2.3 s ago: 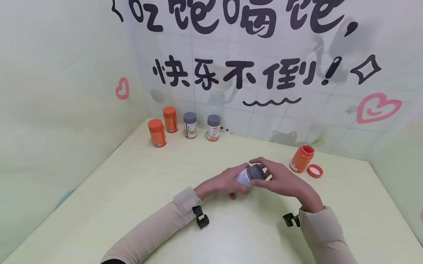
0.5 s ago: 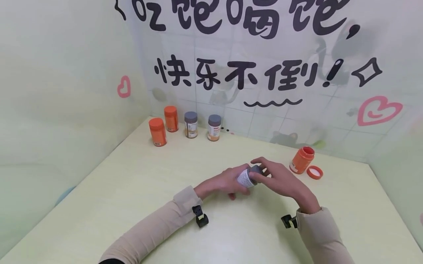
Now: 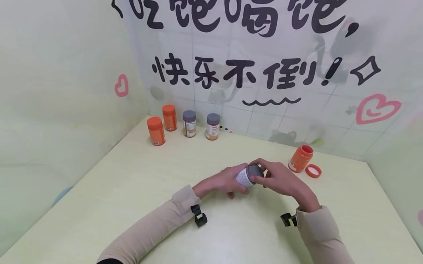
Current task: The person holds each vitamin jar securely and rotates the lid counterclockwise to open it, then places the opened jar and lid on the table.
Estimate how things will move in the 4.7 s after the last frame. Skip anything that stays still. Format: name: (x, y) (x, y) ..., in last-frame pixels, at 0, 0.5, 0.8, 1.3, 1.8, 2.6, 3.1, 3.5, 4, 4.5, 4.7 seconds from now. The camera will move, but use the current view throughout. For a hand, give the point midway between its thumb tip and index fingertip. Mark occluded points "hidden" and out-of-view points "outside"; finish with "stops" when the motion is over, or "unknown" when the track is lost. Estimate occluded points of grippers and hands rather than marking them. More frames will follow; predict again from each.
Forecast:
white-labelled vitamin jar: (244, 177) (244, 178) (244, 176) (248, 160) (262, 149) (268, 150) stops
gray jar lid: (255, 172) (256, 173) (261, 170) (277, 164) (280, 164) (290, 160) (282, 153) (279, 161) (276, 162) (280, 162) (281, 161)
left hand: (244, 184) (244, 183) (243, 183) (247, 163) (259, 147) (265, 150) (258, 153) (230, 149) (180, 138) (147, 125) (152, 128)
right hand: (244, 173) (247, 176) (251, 173) (264, 166) (268, 166) (279, 159) (272, 154) (271, 161) (269, 160) (272, 152) (271, 155)

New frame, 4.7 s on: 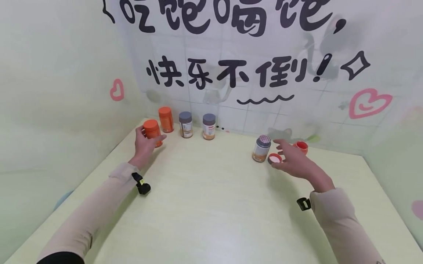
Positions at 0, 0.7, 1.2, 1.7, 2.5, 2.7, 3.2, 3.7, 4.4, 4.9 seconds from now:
orange vitamin jar: (154, 136) (155, 137) (176, 143) (215, 154) (241, 175) (245, 179) (249, 181) (246, 181) stops
orange jar lid: (151, 125) (151, 126) (177, 131) (220, 141) (248, 166) (253, 169) stops
left hand: (149, 130) (152, 131) (175, 137) (216, 149) (245, 177) (250, 183) (252, 186) (249, 185) stops
right hand: (266, 153) (259, 166) (254, 167) (253, 166) (245, 164) (244, 169) (251, 175) (248, 175) stops

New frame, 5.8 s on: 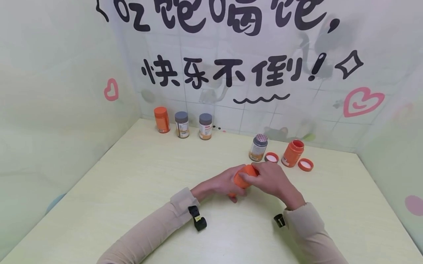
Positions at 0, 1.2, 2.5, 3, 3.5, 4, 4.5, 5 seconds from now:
orange vitamin jar: (241, 180) (244, 180) (242, 180) (242, 179) (241, 178) (241, 176) (240, 173) (227, 150)
orange jar lid: (251, 170) (254, 174) (252, 174) (251, 173) (251, 171) (252, 170) (258, 166) (261, 165)
left hand: (244, 184) (245, 184) (243, 184) (243, 182) (241, 184) (241, 180) (240, 178) (229, 146)
right hand: (242, 177) (245, 176) (243, 177) (241, 177) (241, 173) (242, 172) (247, 168) (252, 164)

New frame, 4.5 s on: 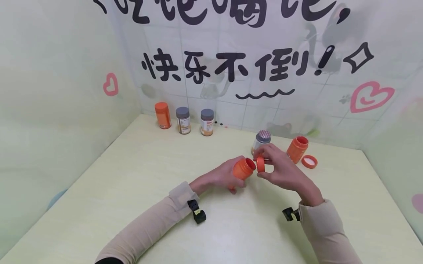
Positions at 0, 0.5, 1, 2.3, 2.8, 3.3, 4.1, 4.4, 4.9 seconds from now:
orange vitamin jar: (242, 171) (229, 147) (222, 140) stops
orange jar lid: (260, 164) (264, 163) (262, 164) (236, 147) (233, 149) (238, 148) stops
orange vitamin jar: (163, 118) (163, 118) (163, 118) (163, 118) (163, 118) (163, 118) (160, 120) (166, 131) (209, 153)
orange jar lid: (161, 107) (161, 107) (161, 107) (161, 107) (161, 107) (161, 107) (157, 107) (162, 117) (214, 139)
left hand: (242, 176) (231, 143) (223, 135) (202, 142) (156, 127) (154, 114) (153, 112) (161, 123) (212, 149)
right hand: (249, 166) (254, 162) (251, 162) (227, 144) (228, 146) (232, 159) (239, 173) (243, 173) (247, 169)

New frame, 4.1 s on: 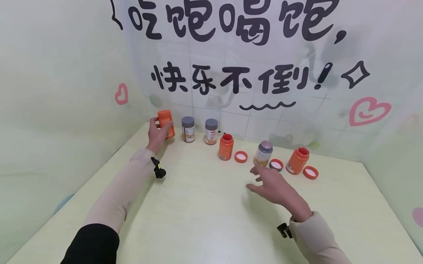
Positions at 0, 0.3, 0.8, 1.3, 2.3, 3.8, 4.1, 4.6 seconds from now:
orange vitamin jar: (167, 127) (173, 137) (213, 160) (239, 178) (252, 188) (249, 189) stops
orange jar lid: (165, 114) (169, 124) (218, 146) (246, 165) (260, 180) (259, 181) stops
left hand: (160, 119) (168, 130) (216, 156) (243, 174) (252, 193) (252, 196) stops
right hand: (242, 180) (246, 180) (250, 176) (249, 169) (252, 181) (250, 187) stops

